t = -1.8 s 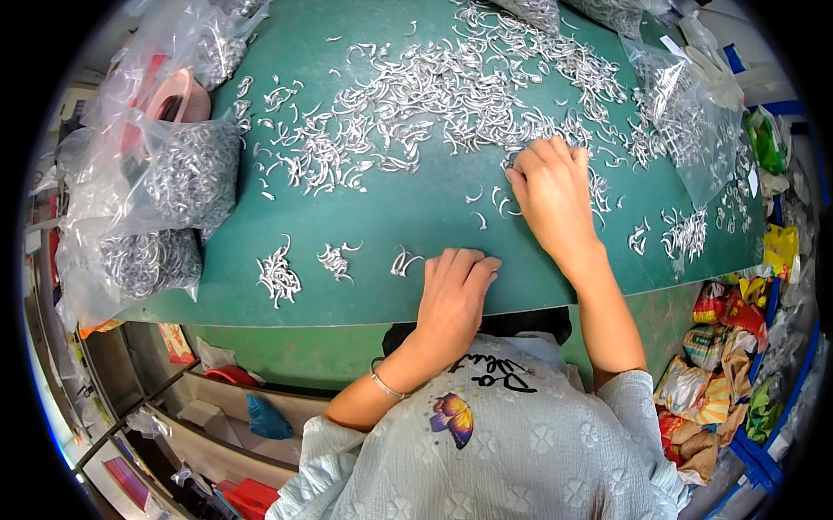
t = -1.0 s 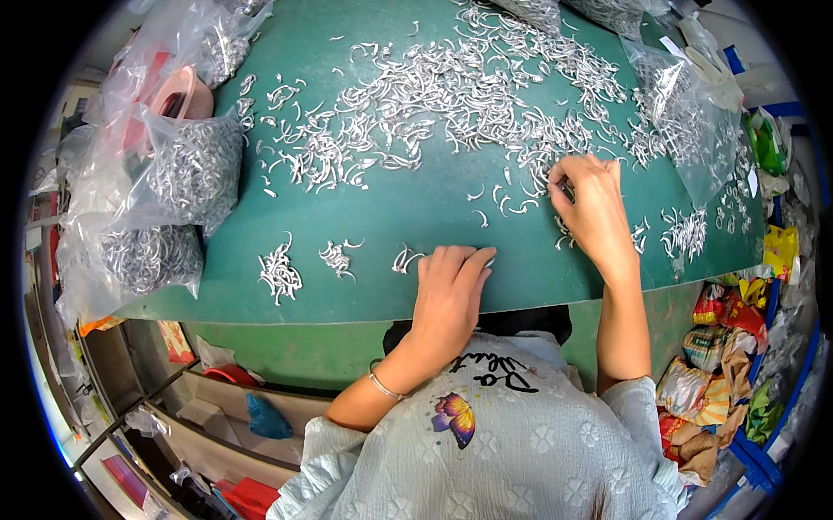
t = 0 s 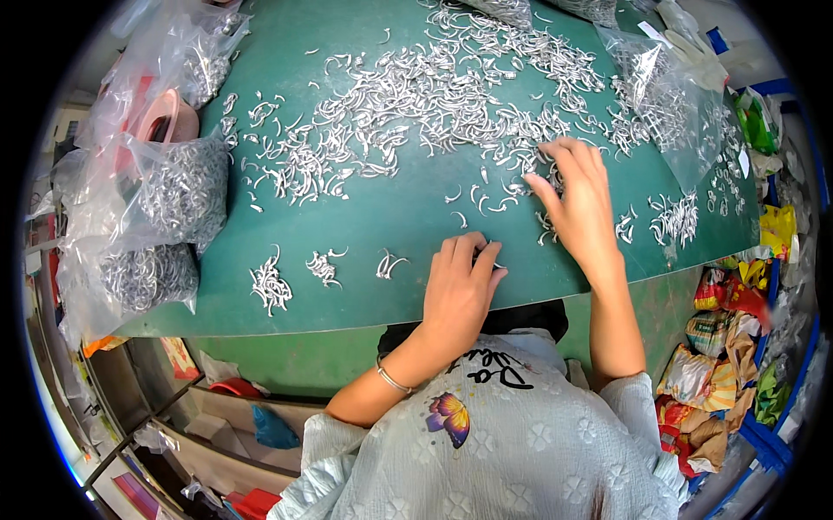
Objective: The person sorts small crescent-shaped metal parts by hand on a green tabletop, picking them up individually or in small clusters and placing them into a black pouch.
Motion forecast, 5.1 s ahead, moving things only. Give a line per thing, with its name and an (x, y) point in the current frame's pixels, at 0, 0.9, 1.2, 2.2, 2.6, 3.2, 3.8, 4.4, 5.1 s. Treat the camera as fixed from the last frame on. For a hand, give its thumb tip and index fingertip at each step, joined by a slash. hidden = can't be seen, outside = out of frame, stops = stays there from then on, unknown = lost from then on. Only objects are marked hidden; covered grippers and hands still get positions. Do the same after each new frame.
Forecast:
crescent-shaped metal part: hidden hidden hidden (567, 238) (568, 235) (569, 231) (578, 224) (685, 216) (692, 231)
small cluster of silver crescent parts: hidden (512, 249) (503, 253) (490, 263) (488, 266) (484, 267) (481, 271) (485, 268) (492, 266)
left hand: (495, 269)/(495, 249) (505, 268)/(507, 234) (499, 264)/(502, 228) (466, 290)/(489, 264) (477, 284)/(481, 251) (467, 286)/(471, 256) (463, 293)/(467, 270) (461, 288)/(463, 262) (464, 288)/(471, 266)
right hand: (531, 181)/(539, 163) (524, 172)/(534, 170) (518, 237)/(525, 235) (547, 153)/(546, 133) (562, 217)/(570, 212) (573, 229)/(583, 224) (578, 236)/(585, 236) (685, 216)/(687, 219) (691, 224)/(692, 223)

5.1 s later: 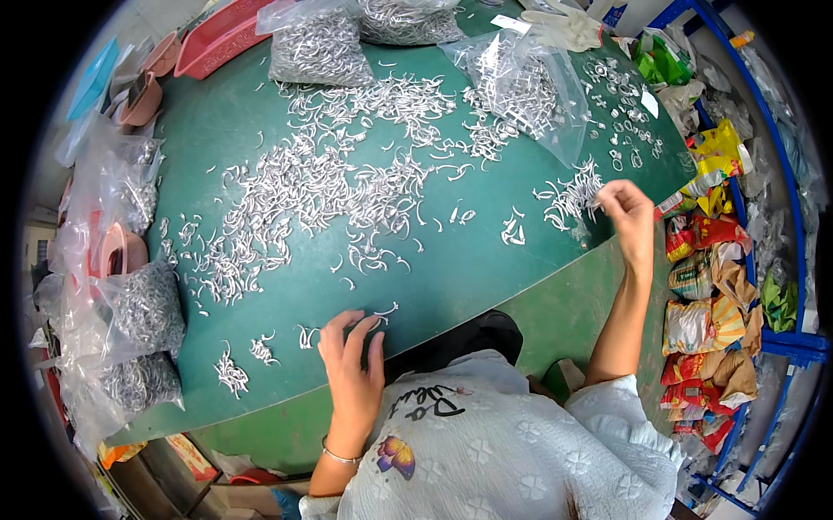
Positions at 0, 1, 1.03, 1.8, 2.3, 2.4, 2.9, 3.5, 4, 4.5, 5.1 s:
small bunch of curved metal parts: (307, 337) (307, 337) (307, 337) (307, 337) (307, 337) (307, 337) (307, 337) (307, 337) (318, 338) (211, 371) hidden
crescent-shaped metal part: (597, 199) (580, 186) (581, 185) (608, 199) (264, 345) (238, 353) (220, 347) stops
small cluster of silver crescent parts: (384, 313) (383, 313) (383, 312) (375, 317) (353, 332) (348, 335) (348, 335) (348, 335) (355, 328) (333, 335) (328, 341)
left hand: (379, 338)/(374, 317) (389, 342)/(385, 322) (389, 342)/(385, 323) (401, 339)/(397, 318) (302, 379)/(287, 369) (280, 387)/(257, 377) (265, 356)/(250, 345) (278, 355)/(264, 339) (333, 349)/(330, 330) (225, 372)/(215, 362) (292, 353)/(279, 335)
right hand: (598, 192)/(599, 191) (584, 191)/(588, 185) (583, 191)/(587, 185) (603, 200)/(608, 203) (280, 339)/(283, 333) (255, 349)/(258, 343) (340, 277)/(334, 263) (366, 282)/(349, 268) (397, 319)/(388, 304) (379, 325)/(367, 312) (370, 340)/(356, 322)

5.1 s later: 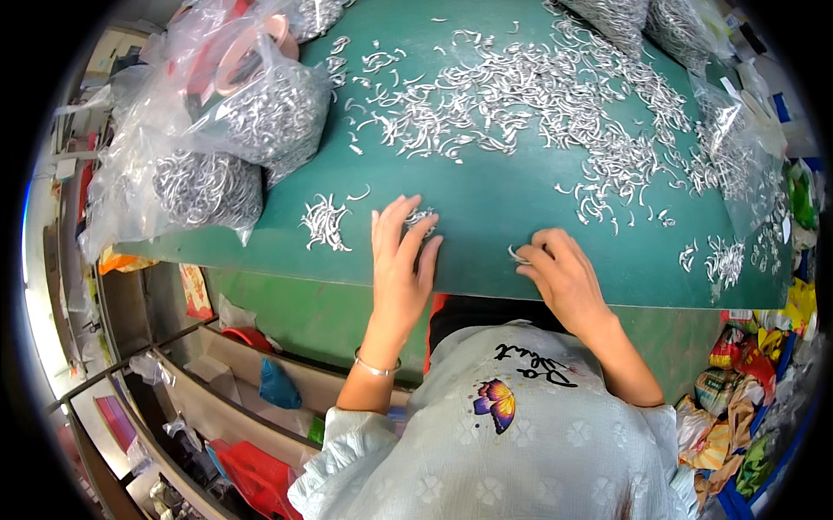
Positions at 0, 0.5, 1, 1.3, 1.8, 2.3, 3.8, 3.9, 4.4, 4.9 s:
crescent-shaped metal part: hidden hidden hidden hidden hidden (580, 211) (384, 186) (375, 188) (358, 213) (358, 213)
small cluster of silver crescent parts: (518, 255) (540, 258) (547, 258) (558, 254) (552, 261) (549, 264) hidden hidden hidden hidden
left hand: (435, 244)/(438, 219) (525, 270)/(541, 253) (525, 271)/(545, 250) (546, 267)/(559, 242) (545, 273)/(551, 257) (542, 274)/(549, 258) (560, 279)/(566, 256) (559, 279)/(566, 257) (557, 281)/(564, 265) (545, 277)/(552, 263)
right hand: (524, 273)/(527, 250) (596, 204)/(597, 186) (579, 205)/(586, 200) (575, 182)/(579, 171) (613, 190)/(616, 187) (598, 202)/(609, 191) (400, 190)/(407, 180) (390, 189)/(397, 179) (527, 174)/(518, 141) (626, 179)/(626, 157)

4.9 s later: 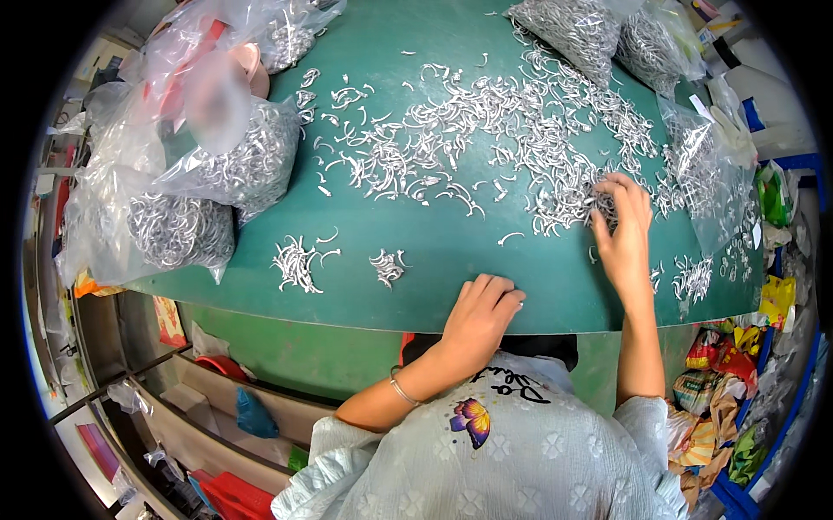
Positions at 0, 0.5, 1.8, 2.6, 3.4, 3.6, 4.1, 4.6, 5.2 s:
small cluster of silver crescent parts: hidden hidden (518, 285) (501, 275) stops
few curved silver parts: hidden hidden hidden hidden hidden (552, 295) (551, 302) (521, 292) (496, 316)
left hand: (515, 309)/(521, 296) (516, 312)/(524, 300) (511, 292)/(518, 279) (539, 297)/(554, 277) (541, 310)/(561, 293) (545, 305)/(556, 293) (542, 309)/(551, 298) (516, 301)/(526, 279) (484, 327)/(496, 311)
right hand: (595, 211)/(596, 190) (547, 269)/(553, 270) (571, 255)/(574, 253) (596, 242)/(604, 240) (615, 228)/(623, 219) (600, 232)/(606, 228) (603, 233)/(605, 227) (552, 279)/(551, 269) (499, 288)/(502, 259)

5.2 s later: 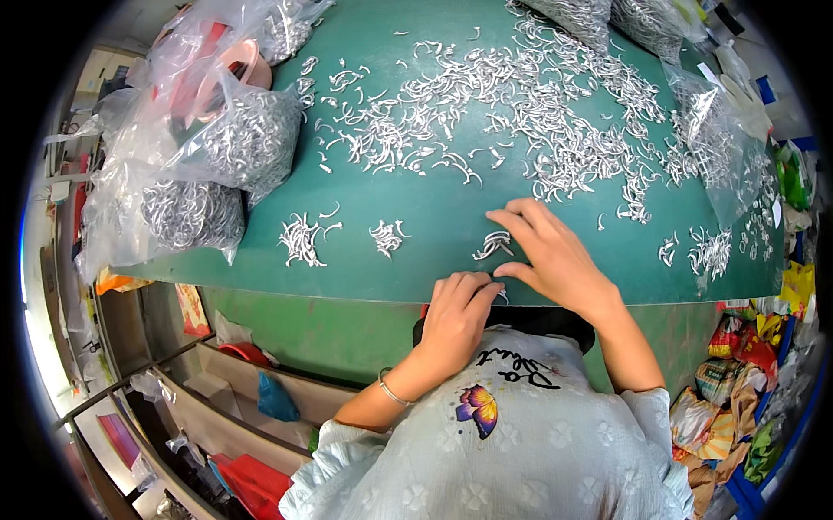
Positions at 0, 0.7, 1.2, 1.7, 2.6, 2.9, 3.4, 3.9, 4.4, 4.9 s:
small cluster of silver crescent parts: (493, 244) (580, 271) (692, 266) hidden hidden hidden hidden hidden hidden hidden
few curved silver parts: (500, 290) (458, 276) (455, 270) (468, 272) (309, 234) hidden hidden hidden hidden hidden
left hand: (488, 302)/(500, 285) (445, 280)/(453, 265) (443, 275)/(450, 261) (463, 277)/(464, 264) (329, 238)/(316, 228) (457, 279)/(461, 264) (501, 241)/(511, 194) (463, 196)/(469, 169) (489, 254)/(490, 230) (526, 272)/(524, 262)
right hand: (501, 260)/(502, 230) (571, 284)/(580, 272) (674, 270)/(683, 270) (601, 264)/(612, 239) (522, 241)/(518, 214) (533, 158)/(537, 114) (582, 189)/(585, 178) (517, 208)/(514, 194) (510, 258)/(511, 247) (538, 207)/(543, 203)

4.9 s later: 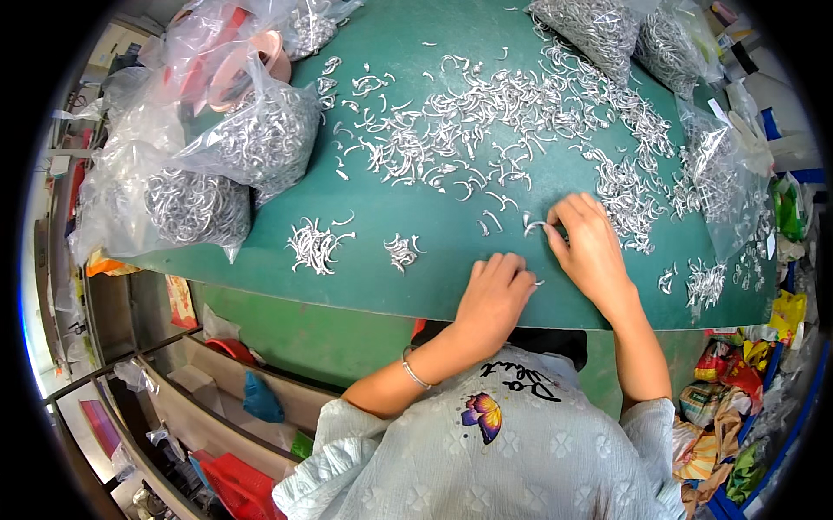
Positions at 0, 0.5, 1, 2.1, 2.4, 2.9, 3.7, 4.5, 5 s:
handful of curved metal parts: (535, 282) (491, 282) (470, 221) (501, 284) (504, 283) (534, 281) (528, 299) (525, 296) (518, 293)
left hand: (530, 291)/(530, 282) (485, 292)/(483, 281) (463, 230)/(461, 218) (487, 297)/(494, 280) (491, 299)/(502, 284) (520, 294)/(535, 265) (513, 306)/(528, 295) (510, 305)/(524, 294) (520, 302)/(527, 265)
right hand: (548, 230)/(553, 226) (513, 244)/(521, 231) (521, 249)/(524, 234) (534, 231)/(537, 224) (559, 233)/(562, 229) (562, 258)/(567, 227) (568, 245)/(590, 195) (548, 224)/(555, 218) (550, 227)/(552, 220)

